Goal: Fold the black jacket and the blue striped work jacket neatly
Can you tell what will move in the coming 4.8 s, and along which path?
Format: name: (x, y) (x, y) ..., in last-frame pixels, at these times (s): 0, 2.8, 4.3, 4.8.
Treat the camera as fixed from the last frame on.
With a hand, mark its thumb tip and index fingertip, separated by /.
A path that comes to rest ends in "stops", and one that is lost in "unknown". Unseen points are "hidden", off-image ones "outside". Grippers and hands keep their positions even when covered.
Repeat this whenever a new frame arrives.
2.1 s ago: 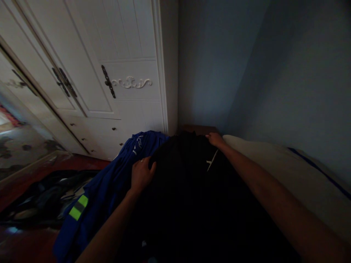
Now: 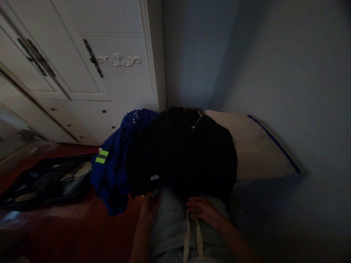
black jacket: (181, 153) (182, 169) (181, 158) (193, 132)
right hand: (193, 200)/(191, 199) (220, 191)/(209, 172) (228, 178)/(224, 196) (202, 93)/(200, 100)

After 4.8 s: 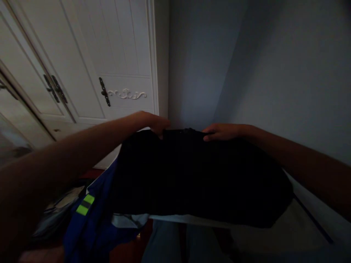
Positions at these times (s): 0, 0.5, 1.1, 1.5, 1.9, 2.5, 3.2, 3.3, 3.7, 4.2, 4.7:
black jacket: (195, 177) (186, 184) (188, 181) (190, 183) (189, 183) (187, 179) (187, 180) (188, 180) (187, 179) (192, 178) (192, 177)
right hand: (204, 142)/(203, 145) (199, 151)/(202, 154) (195, 148)/(195, 146) (188, 154)/(188, 148) (189, 154)/(188, 147) (189, 154)/(189, 147) (189, 153)/(189, 147) (189, 153)/(189, 147) (193, 159)/(194, 152) (227, 173)/(231, 174) (235, 170)/(239, 175)

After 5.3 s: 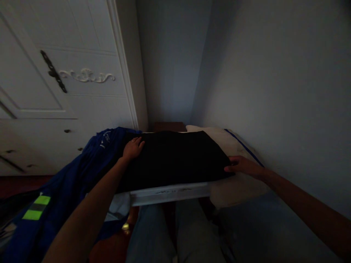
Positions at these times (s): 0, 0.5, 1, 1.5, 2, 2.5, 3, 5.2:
black jacket: (173, 159) (174, 158) (174, 158) (170, 159) (169, 159) (166, 159) (170, 157) (226, 154)
left hand: (144, 142)/(141, 138) (144, 142)/(141, 138) (144, 142)/(141, 138) (129, 164)/(132, 159) (130, 190)/(132, 191) (117, 181)/(116, 177) (111, 167)/(114, 161) (192, 114)/(191, 114)
right hand: (225, 170)/(224, 168) (230, 177)/(224, 165) (230, 173)/(227, 167) (216, 143)/(212, 149) (202, 137)/(200, 145) unknown

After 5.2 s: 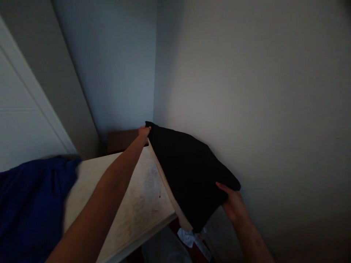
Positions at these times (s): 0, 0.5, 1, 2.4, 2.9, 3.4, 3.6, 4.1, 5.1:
black jacket: (189, 169) (191, 174) (198, 181) (189, 174) (193, 170) (188, 163) (186, 163) (185, 167) (162, 167)
left hand: (152, 128)/(150, 127) (154, 144)/(154, 145) (187, 207)/(183, 197) unknown
right hand: (215, 181)/(216, 176) (206, 206)/(206, 190) unknown

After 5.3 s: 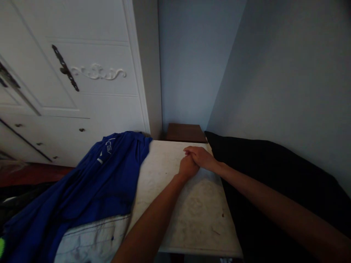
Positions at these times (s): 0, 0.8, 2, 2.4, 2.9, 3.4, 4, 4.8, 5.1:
right hand: (190, 153)/(182, 152) (191, 151)/(188, 155) stops

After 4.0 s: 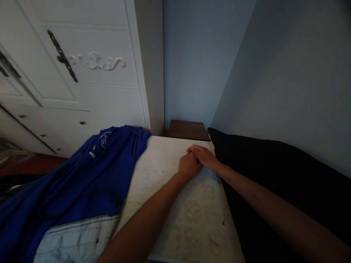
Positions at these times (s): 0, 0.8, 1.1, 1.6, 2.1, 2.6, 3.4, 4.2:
left hand: (199, 159)/(197, 157) (199, 159)/(197, 157) (200, 159)/(197, 157) (199, 159)/(197, 157) (199, 160)/(197, 157) (199, 159)/(198, 158) (199, 159)/(198, 159) (91, 178)/(89, 168)
right hand: (192, 148)/(187, 153) (192, 148)/(188, 154) (192, 148)/(188, 154) (192, 148)/(187, 154) (192, 148)/(187, 153) (192, 148)/(187, 153) (192, 149)/(188, 153) (187, 157)/(186, 157)

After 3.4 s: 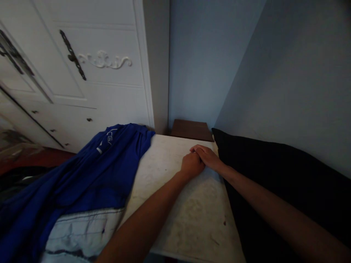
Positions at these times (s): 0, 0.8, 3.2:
left hand: (202, 159)/(201, 159) (99, 173)/(97, 163) unknown
right hand: (195, 148)/(191, 153) (190, 156)/(189, 157) unknown

